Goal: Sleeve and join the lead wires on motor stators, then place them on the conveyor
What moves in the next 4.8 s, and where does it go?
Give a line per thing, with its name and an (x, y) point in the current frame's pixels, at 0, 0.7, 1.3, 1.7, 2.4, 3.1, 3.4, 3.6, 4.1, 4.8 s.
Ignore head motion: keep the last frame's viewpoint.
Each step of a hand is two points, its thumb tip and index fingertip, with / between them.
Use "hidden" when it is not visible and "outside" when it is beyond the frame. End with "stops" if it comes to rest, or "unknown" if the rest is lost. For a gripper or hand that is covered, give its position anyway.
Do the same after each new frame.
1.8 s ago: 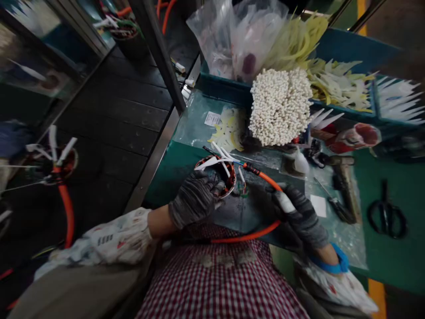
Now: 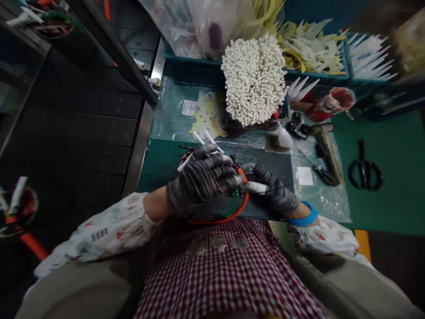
motor stator with orange cable: (209, 173) (212, 169) (202, 168) (201, 170) (201, 170) (201, 170) (203, 169) (204, 169) (213, 178) (219, 181)
pale yellow insulation piece: hidden hidden hidden hidden (178, 107) (215, 182) hidden hidden hidden hidden
left hand: (227, 179)/(239, 184) (231, 178)/(230, 175) (234, 188)/(237, 180) (182, 132)/(189, 133) (178, 113)/(174, 110) (204, 198)/(211, 183) (198, 200)/(207, 194) (179, 192)/(184, 180) (209, 202)/(216, 161) (216, 197)/(223, 165)
right hand: (243, 182)/(239, 170) (236, 212)/(227, 205) (249, 177)/(257, 171) unknown

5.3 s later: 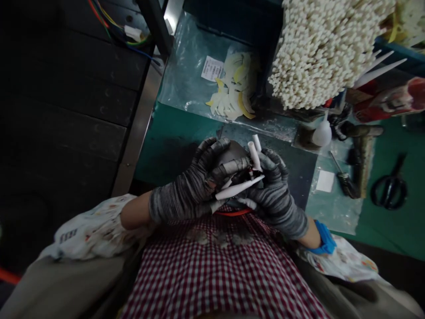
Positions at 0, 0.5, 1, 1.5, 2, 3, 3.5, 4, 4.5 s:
motor stator with orange cable: (234, 173) (231, 169) (250, 167) (255, 168) (206, 148) (203, 147) (202, 146) (204, 146) (197, 148)
white cable tie: hidden hidden hidden hidden hidden hidden hidden (218, 182) (205, 166)
left hand: (228, 197)/(247, 165) (233, 193)/(226, 157) (240, 188)/(257, 154) (246, 188)/(265, 159) (201, 163)/(205, 116) unknown
right hand: (232, 189)/(248, 157) (234, 186)/(254, 156) (253, 189)/(247, 176) (251, 188)/(254, 165) (215, 159)/(207, 153) (293, 110)/(301, 107) unknown

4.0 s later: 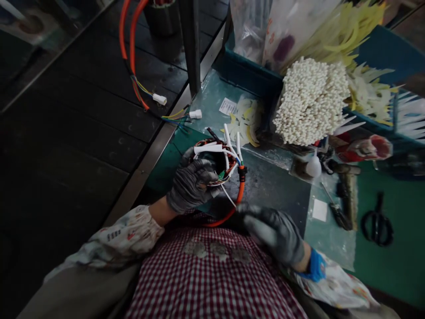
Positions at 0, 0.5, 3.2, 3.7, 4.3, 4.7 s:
white cable tie: (228, 195) (217, 180) hidden hidden hidden hidden
white cable tie: hidden hidden hidden (277, 210) (226, 195) (215, 181)
right hand: (240, 219)/(232, 213) (218, 163)/(215, 165) (293, 142)/(305, 143) (299, 187)/(313, 188) (240, 220)/(228, 213) (217, 173)/(213, 167)

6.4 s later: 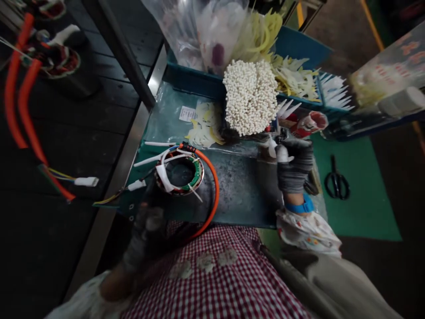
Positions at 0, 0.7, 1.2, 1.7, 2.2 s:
motor stator with orange cable: (181, 172) (188, 181) (196, 190) (200, 188) (217, 173)
small white glue bottle: (272, 148) (217, 201) (218, 217) (221, 214) (239, 196)
white cable tie: (195, 192) (204, 212) (212, 230) (213, 227) (221, 216)
right hand: (276, 144)/(276, 143) (217, 206)/(215, 193) (208, 222)/(207, 206) (212, 216)/(212, 203) (229, 197)/(231, 192)

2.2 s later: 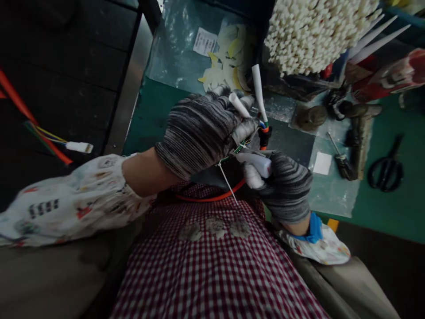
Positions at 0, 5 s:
small white glue bottle: (257, 163) (321, 104)
left hand: (255, 123)/(240, 112) (222, 83)/(230, 71)
right hand: (242, 162)/(246, 159) (314, 101)/(310, 106)

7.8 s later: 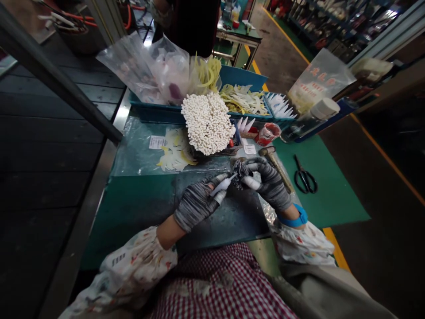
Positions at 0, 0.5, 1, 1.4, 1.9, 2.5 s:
small white glue bottle: (223, 185) (224, 185) (221, 189) (225, 192) (233, 180) (242, 167)
crumpled black rag: (240, 174) (239, 189) (241, 193) (242, 199) (256, 193) (275, 176)
left hand: (223, 191)/(228, 178) (224, 190)/(226, 176) (219, 186)/(229, 188) (227, 194)/(230, 187) unknown
right hand: (242, 177)/(242, 174) (234, 182)/(231, 173) (237, 186)/(236, 179) (240, 190)/(238, 184) (257, 185)/(257, 180) (274, 168)/(276, 165)

